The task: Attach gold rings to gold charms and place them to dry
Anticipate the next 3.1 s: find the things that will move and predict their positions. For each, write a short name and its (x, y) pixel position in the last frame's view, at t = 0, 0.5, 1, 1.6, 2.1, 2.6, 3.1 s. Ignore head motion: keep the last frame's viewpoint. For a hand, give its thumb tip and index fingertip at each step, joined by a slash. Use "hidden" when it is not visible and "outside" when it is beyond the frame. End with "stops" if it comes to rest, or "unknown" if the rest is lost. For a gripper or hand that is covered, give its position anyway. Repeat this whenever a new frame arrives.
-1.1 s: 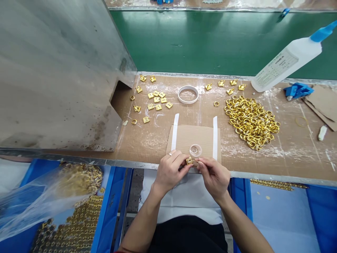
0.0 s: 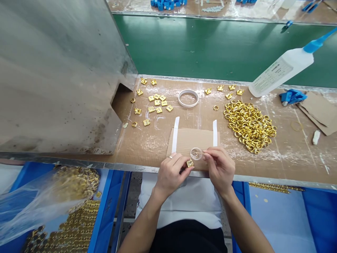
thin glue applicator stick: (201, 153) (198, 163) (197, 163) (197, 162) (197, 163) (202, 153) (199, 153)
right hand: (205, 152)/(202, 155) (204, 165)/(200, 165) (202, 164)/(197, 164) (202, 164)/(196, 163) (202, 164)/(196, 164) (206, 152)/(202, 155) (204, 153)/(200, 155)

